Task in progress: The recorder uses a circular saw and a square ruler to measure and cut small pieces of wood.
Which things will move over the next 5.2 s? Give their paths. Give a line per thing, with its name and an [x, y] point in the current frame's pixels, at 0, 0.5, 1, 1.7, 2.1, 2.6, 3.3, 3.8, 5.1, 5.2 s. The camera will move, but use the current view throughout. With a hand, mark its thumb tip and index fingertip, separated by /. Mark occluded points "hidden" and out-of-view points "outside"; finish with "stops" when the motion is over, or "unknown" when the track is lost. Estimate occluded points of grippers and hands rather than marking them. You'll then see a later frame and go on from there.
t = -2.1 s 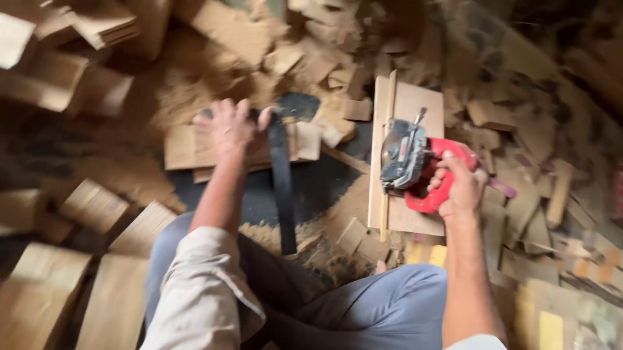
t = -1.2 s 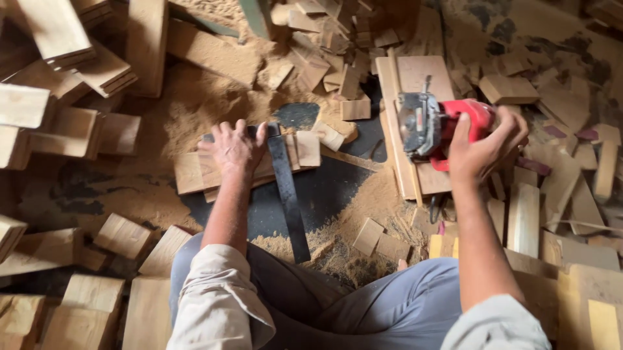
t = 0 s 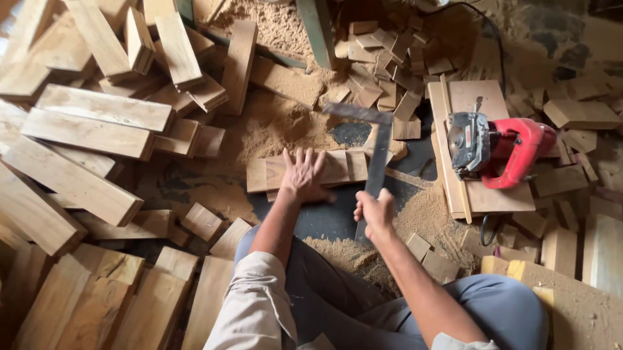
red circular saw with wooden base: [485, 146] [485, 146] [485, 146] [489, 149] [437, 176] [384, 195] [380, 189] [379, 185] [373, 166] [372, 163]
black metal square ruler: [378, 165] [381, 167] [336, 190] [333, 201] [330, 203] [332, 199] stops
dark-grained wooden plank: [307, 170] [305, 173] [302, 173] [295, 177] [296, 177] [295, 175] [295, 174] stops
left hand: [330, 195]/[322, 147] [314, 177]/[311, 148] [321, 149]/[304, 136] [320, 153]/[302, 144] [317, 144]/[295, 145] [317, 143]/[296, 146] [313, 139]/[296, 147] stops
right hand: [359, 197]/[365, 196] [363, 200]/[368, 200] [335, 220]/[339, 220] [510, 138]/[507, 144] [452, 173]/[455, 166] [392, 202]/[392, 202] [391, 194]/[391, 197] [391, 189]/[390, 191] [382, 168]/[382, 168] [381, 165]/[381, 164]

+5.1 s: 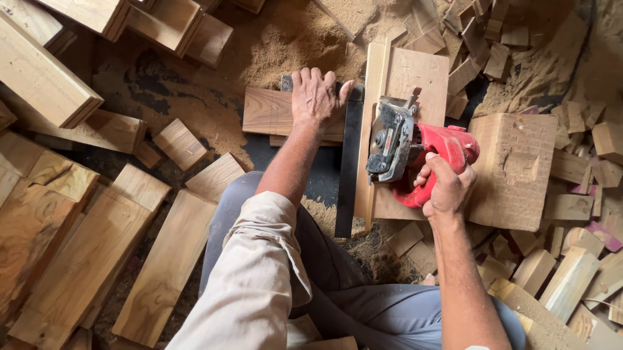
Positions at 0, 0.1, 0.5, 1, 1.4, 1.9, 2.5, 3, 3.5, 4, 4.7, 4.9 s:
red circular saw with wooden base: [415, 144] [415, 141] [414, 129] [414, 115] [421, 88] [529, 204] [536, 166] [531, 171] stops
black metal square ruler: [349, 156] [350, 156] [349, 155] [349, 154] [349, 151] [342, 158] [339, 164] [337, 162] [348, 154] [423, 144] [374, 154] [352, 163]
dark-grained wooden plank: [313, 115] [312, 114] [311, 112] [309, 111] [310, 109] [310, 118] [310, 123] [309, 122] [320, 118] [313, 121] [324, 129] [326, 133]
left hand: [353, 81]/[327, 86] [353, 81]/[327, 86] [352, 80]/[327, 85] [351, 78]/[327, 81] [350, 79]/[326, 82] [347, 83]/[323, 83] [339, 85]/[316, 84] [339, 85]/[313, 87] [349, 83]/[328, 83] [324, 141]/[307, 108] [342, 162]/[343, 103] [355, 115]/[340, 77]
right hand: [432, 154]/[430, 153] [433, 151]/[431, 148] [434, 139]/[432, 138] [436, 121]/[434, 121] [442, 87]/[441, 89] [566, 213]/[576, 199] [574, 170]/[583, 156] [368, 160]/[367, 106] [338, 179]/[349, 176] [389, 173]/[391, 175] [354, 184]/[357, 189] [338, 198]/[341, 202]

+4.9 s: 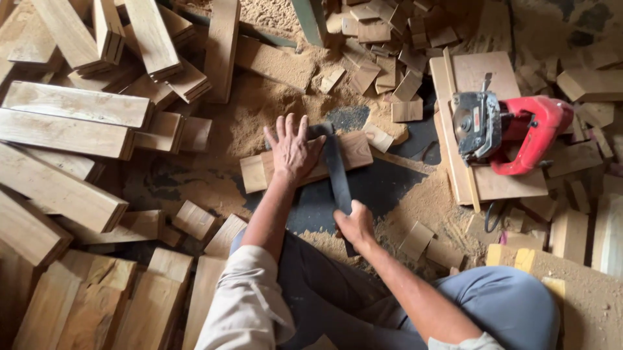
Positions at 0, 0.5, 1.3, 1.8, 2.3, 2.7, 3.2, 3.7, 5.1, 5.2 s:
red circular saw with wooden base: [494, 128] [494, 128] [434, 157] [387, 179] [380, 180] [380, 177] [380, 174] [380, 170] [371, 143] [369, 140]
dark-grained wooden plank: [307, 161] [299, 161] [295, 160] [297, 161] [295, 160] [295, 161] [293, 160] [292, 160] stops
left hand: [324, 138]/[300, 114] [320, 137]/[299, 121] [322, 137]/[298, 128] [318, 131]/[299, 130] [315, 127]/[297, 131] [317, 127]/[298, 131] [315, 127]/[298, 131] [315, 127]/[297, 132] [310, 124]/[296, 130] [309, 123]/[295, 129]
right hand: [338, 211]/[342, 214] [522, 134]/[555, 129] [453, 167]/[454, 152] [404, 191]/[402, 194] [399, 191]/[395, 195] [400, 186]/[397, 189] [399, 183]/[397, 183] [398, 177]/[395, 177] [388, 147]/[387, 147] [388, 145]/[386, 145]

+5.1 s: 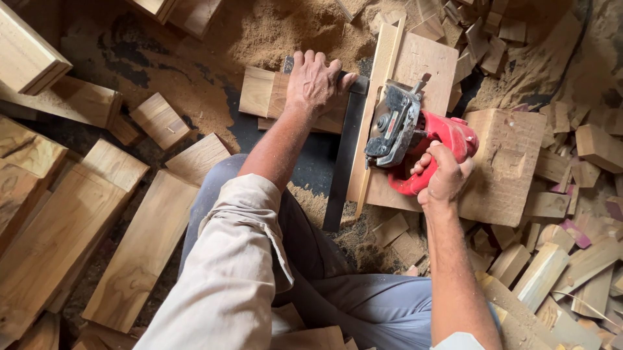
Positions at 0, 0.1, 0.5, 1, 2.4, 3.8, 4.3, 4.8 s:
red circular saw with wooden base: [416, 130] [414, 127] [413, 114] [414, 88] [563, 175] [474, 187] stops
black metal square ruler: [347, 149] [347, 149] [348, 147] [350, 143] [334, 152] [353, 122] [370, 85] [328, 105]
dark-grained wooden plank: [311, 103] [310, 101] [310, 100] [310, 97] [318, 109] [292, 93] [184, 98] outside
left hand: [355, 75]/[331, 72] [355, 73]/[331, 71] [355, 71]/[331, 69] [356, 69]/[332, 69] [343, 75]/[322, 68] [323, 86]/[329, 62] [209, 90]/[209, 50] [74, 258]/outside
right hand: [435, 144]/[434, 144] [436, 143]/[434, 141] [439, 126]/[436, 126] [446, 97]/[443, 100] [555, 173]/[563, 157] [340, 161]/[346, 161] [342, 128]/[346, 130] [318, 150]/[323, 151]

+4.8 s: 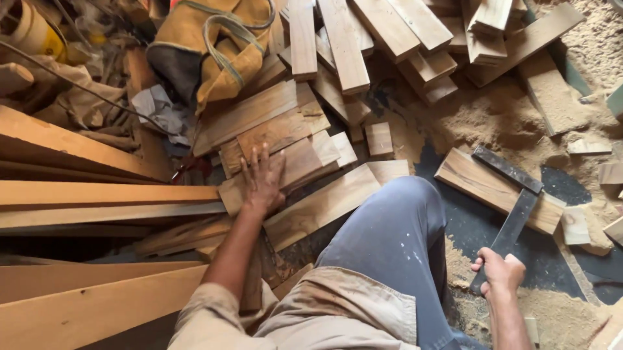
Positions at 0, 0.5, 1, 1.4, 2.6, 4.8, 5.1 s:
black metal square ruler: [516, 222] [517, 221] [512, 226] [515, 241] [620, 275] [505, 262] [501, 270]
pale wooden plank: [343, 39] [343, 39] [343, 39] [343, 39] [525, 152] [518, 215] [525, 219]
left hand: [285, 197]/[280, 154] [282, 187]/[295, 145] [329, 226]/[335, 186] [378, 164]/[372, 145] [439, 177]/[465, 143] [525, 211]/[527, 196] [550, 226]/[527, 203]
right hand: [481, 251]/[485, 255] [483, 252]/[489, 254] [476, 254]/[484, 259] [476, 266]/[498, 273] [549, 292]/[552, 295] unknown

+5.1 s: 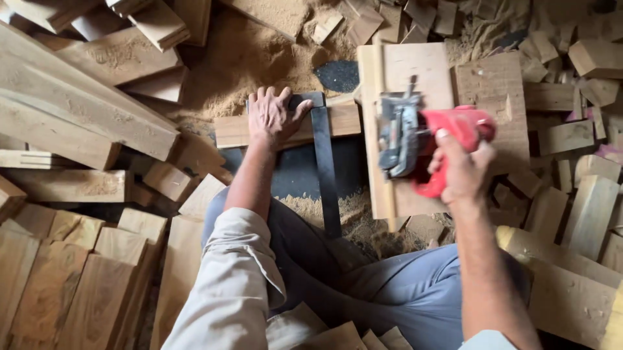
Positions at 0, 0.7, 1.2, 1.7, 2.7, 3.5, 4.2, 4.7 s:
red circular saw with wooden base: [421, 136] [368, 143] [367, 140] [367, 138] [362, 125] [356, 110] [360, 68] [413, 150]
pale wooden plank: [287, 125] [277, 123] [275, 122] [274, 123] [271, 123] [267, 123] [267, 121] [278, 121]
left hand: [312, 101]/[287, 95] [307, 94]/[284, 92] [306, 90]/[283, 90] [306, 89]/[284, 92] [301, 89]/[282, 94] [298, 89]/[279, 93] [296, 85]/[277, 91] [300, 89]/[281, 91]
right hand: [444, 133]/[447, 129] [390, 150]/[388, 150] [390, 151]/[390, 151] [391, 147]/[391, 148] [388, 134]/[389, 133] [382, 114]/[382, 113] [383, 60]/[384, 64] [440, 134]/[442, 137]

